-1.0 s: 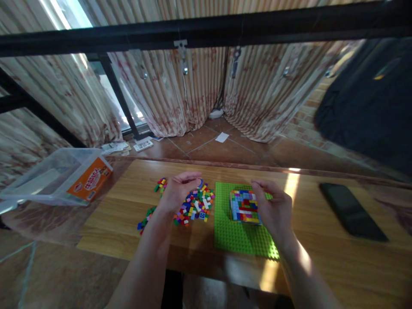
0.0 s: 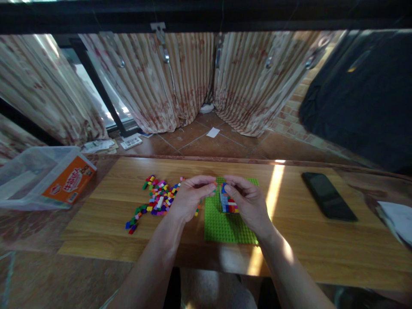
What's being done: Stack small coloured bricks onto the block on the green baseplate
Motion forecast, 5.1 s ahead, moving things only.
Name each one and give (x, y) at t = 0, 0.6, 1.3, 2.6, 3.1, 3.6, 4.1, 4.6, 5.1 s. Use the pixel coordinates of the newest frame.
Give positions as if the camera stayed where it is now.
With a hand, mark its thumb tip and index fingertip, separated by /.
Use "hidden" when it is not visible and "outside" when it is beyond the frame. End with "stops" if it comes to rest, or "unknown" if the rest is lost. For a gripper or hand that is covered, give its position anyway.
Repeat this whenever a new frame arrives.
small dark blue brick: (223, 187) (237, 187) (233, 185) (233, 185) (233, 185) hidden hidden hidden hidden
left hand: (216, 187)/(215, 181) (192, 189)/(198, 188) (225, 197)/(231, 189) (226, 198)/(231, 189) (226, 199)/(231, 190) (226, 200)/(232, 191) (226, 199)/(233, 194) (186, 213)/(195, 210) (192, 206)/(194, 206)
right hand: (227, 187)/(224, 179) (243, 187)/(243, 185) (230, 193)/(233, 195) (235, 194)/(231, 196) (237, 191)/(234, 192) (234, 184)/(234, 182) (230, 184)/(232, 184) (231, 185)/(232, 183) (241, 178)/(235, 181)

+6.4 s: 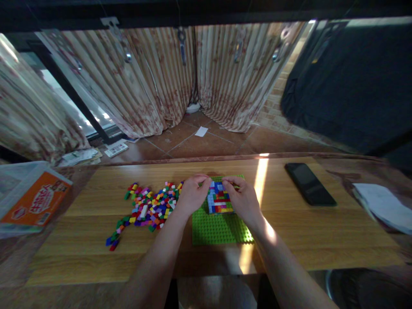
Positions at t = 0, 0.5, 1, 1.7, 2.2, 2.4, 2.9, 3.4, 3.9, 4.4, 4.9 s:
long white brick: hidden hidden hidden hidden hidden (172, 210) (172, 210) (172, 206) (176, 200) (192, 194) (204, 194)
small orange brick: hidden hidden hidden hidden hidden hidden hidden hidden hidden (200, 193) (220, 179)
left hand: (210, 179)/(214, 187) (210, 180)/(213, 190) (211, 182)/(216, 188) (211, 180)/(215, 189) (174, 201)/(179, 200) (163, 208)/(171, 208) (167, 207)/(176, 206) (167, 206)/(170, 207) (171, 201)/(172, 203) (195, 195)/(199, 197) (199, 192)/(202, 191)
right hand: (225, 181)/(221, 180) (223, 182)/(220, 181) (219, 183)/(217, 181) (218, 183)/(216, 183) (217, 184)/(216, 183) (217, 184)/(216, 183) (217, 185)/(217, 184) (217, 185)/(216, 184) (216, 185)/(214, 183) (201, 196)/(197, 194) (223, 183)/(218, 180)

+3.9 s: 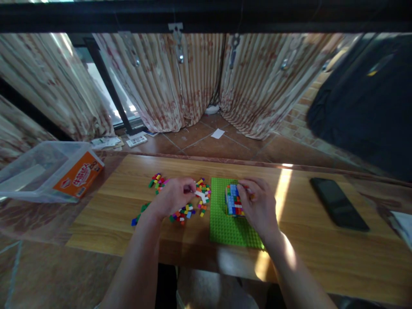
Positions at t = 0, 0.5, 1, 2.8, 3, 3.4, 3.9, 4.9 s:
long white brick: (200, 194) (219, 191) (228, 193) (228, 186) (228, 186) (228, 187) (229, 187) hidden
small orange brick: hidden (225, 191) (246, 181) hidden hidden hidden hidden (232, 191)
left hand: (194, 195)/(195, 197) (220, 192)/(224, 195) (222, 191)/(225, 190) (228, 196)/(232, 194) (228, 196)/(231, 194) (228, 196)/(231, 191) (230, 197)/(234, 190) (231, 193)/(232, 189)
right hand: (239, 186)/(237, 184) (226, 194)/(221, 192) (249, 185)/(244, 182) unknown

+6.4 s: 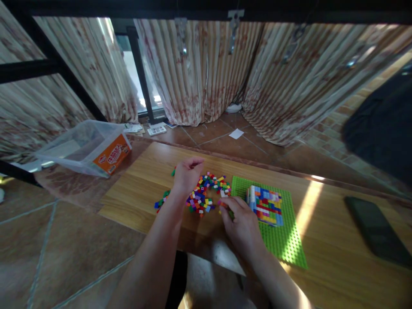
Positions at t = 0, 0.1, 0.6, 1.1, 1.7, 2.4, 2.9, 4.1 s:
left hand: (203, 166)/(206, 161) (204, 169)/(208, 166) (173, 173)/(177, 174) (164, 174)/(167, 180) (216, 193)/(216, 192) (219, 194)/(220, 193) (206, 192)/(213, 193) (208, 190)/(210, 196)
right hand: (223, 207)/(216, 203) (223, 204)/(217, 196) (218, 191)/(211, 180) (212, 192)/(209, 187) (218, 191)/(218, 185) (231, 191)/(230, 185) (225, 196)/(219, 192) (230, 205)/(220, 198)

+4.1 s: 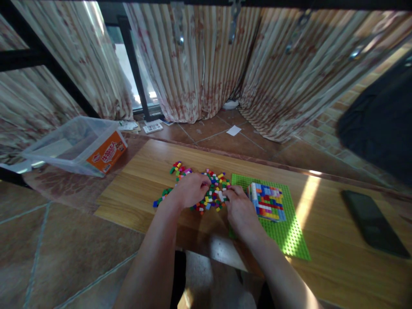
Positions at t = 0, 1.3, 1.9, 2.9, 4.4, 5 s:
small white brick: hidden (225, 190) (224, 192) (278, 186) (276, 191) (275, 192)
left hand: (207, 188)/(210, 193) (229, 188)/(224, 194) (220, 184)/(216, 190) (242, 192)/(244, 192) (273, 206)/(279, 194) (263, 191)/(268, 178)
right hand: (230, 202)/(220, 195) (228, 188)/(225, 187) (225, 194)/(220, 195) (284, 191)/(277, 188) (282, 196)/(282, 195) (302, 187)/(297, 190)

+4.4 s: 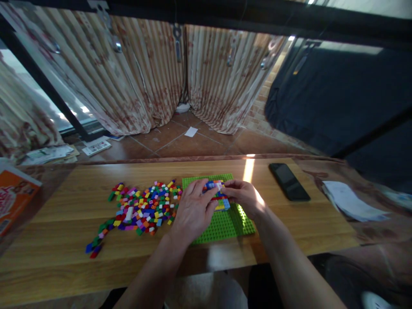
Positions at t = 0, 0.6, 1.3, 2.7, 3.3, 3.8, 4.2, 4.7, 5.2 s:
small light blue brick: hidden hidden hidden (160, 224) (170, 205) (171, 202) (170, 206) (173, 201) (218, 176)
left hand: (216, 201)/(219, 188) (201, 192)/(204, 178) (140, 173)/(143, 167) (143, 178)/(146, 172) (172, 198)/(178, 199) (170, 197)/(176, 193) (169, 199)/(175, 194) (167, 200)/(175, 193) (165, 192)/(173, 192)
right hand: (222, 189)/(225, 187) (233, 177)/(233, 180) (176, 214)/(169, 216) (161, 227)/(159, 224) (171, 208)/(169, 206) (171, 208)/(170, 206) (171, 211)/(165, 207) (173, 206)/(169, 198) (217, 179)/(218, 177)

